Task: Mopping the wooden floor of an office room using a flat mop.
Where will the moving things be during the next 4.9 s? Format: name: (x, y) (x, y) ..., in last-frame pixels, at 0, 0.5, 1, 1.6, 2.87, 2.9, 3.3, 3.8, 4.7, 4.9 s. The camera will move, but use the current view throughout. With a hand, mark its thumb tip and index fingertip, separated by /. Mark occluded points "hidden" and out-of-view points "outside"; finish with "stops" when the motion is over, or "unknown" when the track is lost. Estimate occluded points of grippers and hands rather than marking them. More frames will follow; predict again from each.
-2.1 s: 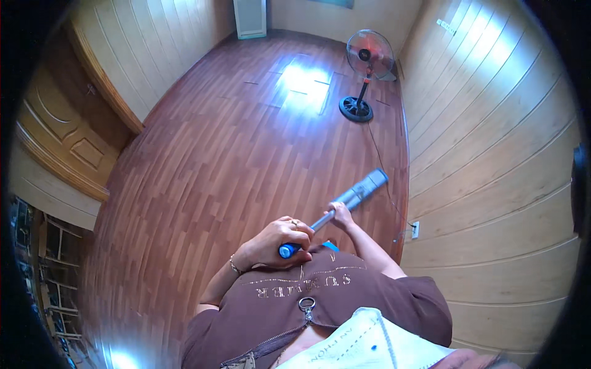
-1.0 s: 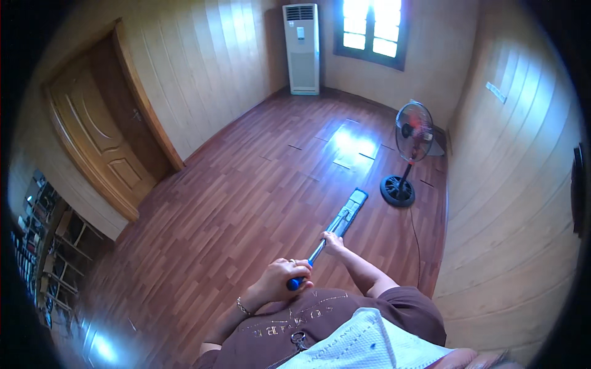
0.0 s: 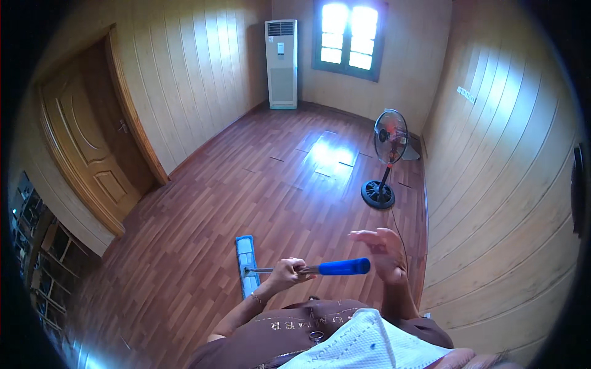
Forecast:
blue flat mop with metal handle: (248, 269) (243, 281) (210, 328) (190, 345) (282, 195) (283, 194) (251, 190) (185, 205) (132, 358) (144, 356)
left hand: (312, 278)/(301, 273) (282, 284)/(280, 283) (256, 315)/(250, 317) (223, 331)/(221, 333) (335, 232)/(337, 230) (335, 231)/(337, 229) (312, 205)/(313, 204) (240, 185)/(238, 186) (168, 314)/(168, 317) (180, 308)/(178, 311)
right hand: (388, 270)/(370, 233) (333, 323)/(335, 306) (322, 328)/(304, 318) (255, 309)/(255, 315) (367, 226)/(367, 220) (363, 224)/(365, 217) (318, 177)/(315, 166) (241, 118)/(233, 116) (102, 237)/(98, 239) (117, 221)/(114, 222)

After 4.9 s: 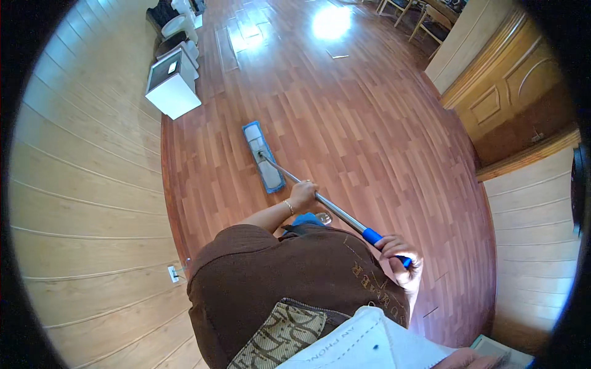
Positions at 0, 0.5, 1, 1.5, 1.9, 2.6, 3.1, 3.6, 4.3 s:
blue flat mop with metal handle: (262, 156) (338, 250) (376, 339) (388, 327) (385, 306) (361, 286) (360, 312) (368, 368) (369, 361)
left hand: (316, 200)/(314, 196) (363, 288)/(362, 284) outside (365, 360)/(368, 358) (379, 314)/(379, 312) (367, 285)/(365, 283) (376, 306)/(368, 305) (370, 358)/(368, 357) outside
right hand: (388, 262)/(388, 257) outside outside outside outside outside outside outside outside

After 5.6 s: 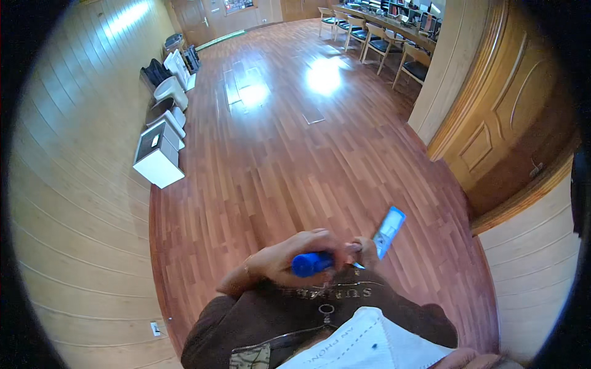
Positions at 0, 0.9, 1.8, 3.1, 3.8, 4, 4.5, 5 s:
blue flat mop with metal handle: (381, 240) (269, 207) (383, 187) (431, 266) (309, 192) (268, 203) (247, 229) (232, 203)
left hand: (332, 278)/(340, 264) (250, 296)/(237, 281) (311, 257)/(312, 248) (379, 258)/(376, 252) (311, 284)/(307, 274) (297, 300)/(305, 283) (253, 338)/(234, 320) (276, 247)/(262, 240)
right hand: (349, 247)/(353, 247) (253, 245)/(255, 244) (334, 213)/(336, 214) (385, 255)/(388, 258) (292, 221)/(300, 221) (276, 238)/(275, 235) (259, 266)/(256, 261) (250, 245)/(241, 234)

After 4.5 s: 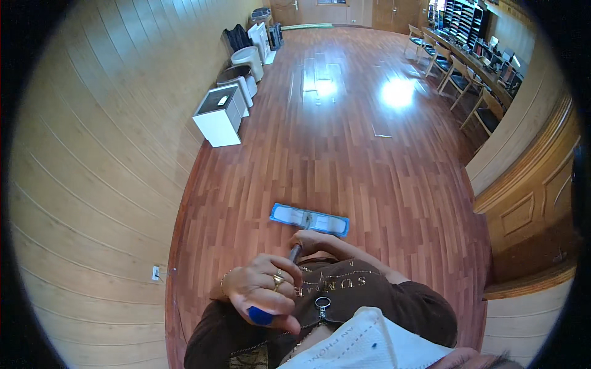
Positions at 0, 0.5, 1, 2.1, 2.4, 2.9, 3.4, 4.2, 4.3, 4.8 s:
blue flat mop with metal handle: (308, 220) (308, 191) (291, 153) (267, 242) (244, 256) (176, 260) (168, 269) (236, 272) (237, 264) (201, 182)
left hand: (297, 331)/(286, 310) (336, 248)/(327, 237) (302, 264)/(296, 237) (329, 324)/(327, 317) (308, 318)/(307, 316) (242, 282)/(235, 282) (226, 285)/(221, 288) (280, 334)/(281, 333) (280, 327)/(280, 325) (247, 240)/(244, 237)
right hand: (297, 258)/(295, 252) (307, 237)/(303, 223) (317, 199)/(322, 188) outside outside (215, 347)/(222, 344) (208, 343)/(210, 342) outside outside (154, 269)/(166, 271)

